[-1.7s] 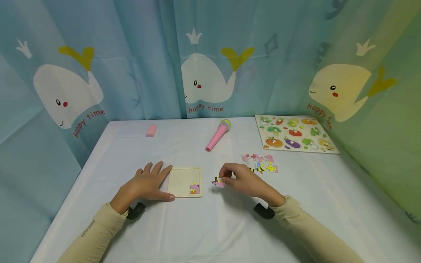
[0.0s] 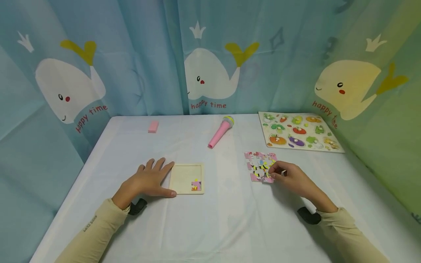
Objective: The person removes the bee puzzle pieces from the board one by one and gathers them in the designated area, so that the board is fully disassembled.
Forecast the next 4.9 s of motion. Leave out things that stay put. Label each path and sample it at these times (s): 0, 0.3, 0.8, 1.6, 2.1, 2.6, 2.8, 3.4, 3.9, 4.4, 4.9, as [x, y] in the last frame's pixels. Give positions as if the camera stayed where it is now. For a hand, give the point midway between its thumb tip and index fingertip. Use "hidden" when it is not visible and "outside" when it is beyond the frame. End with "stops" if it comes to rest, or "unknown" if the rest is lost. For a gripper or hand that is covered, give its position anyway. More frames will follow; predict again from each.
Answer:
pink and orange corner jigsaw piece: [196, 186] [196, 186] [196, 186] [196, 186] [196, 186] [196, 186] [196, 186] [196, 186] [197, 186] [207, 182] [219, 179]
right hand: [277, 175] [280, 177] [277, 174] [247, 165] [224, 170] [207, 181] [205, 184] [204, 187] [208, 180] [218, 177] [229, 175]

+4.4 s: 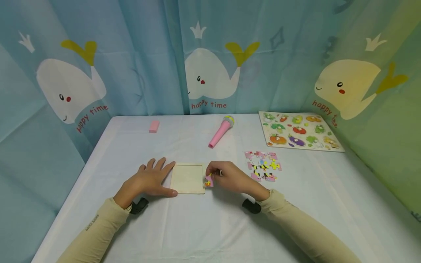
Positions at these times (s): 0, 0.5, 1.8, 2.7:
pink and orange corner jigsaw piece: [208, 182] [220, 179] [260, 174] [281, 176]
right hand: [219, 177] [230, 175] [271, 170] [288, 170]

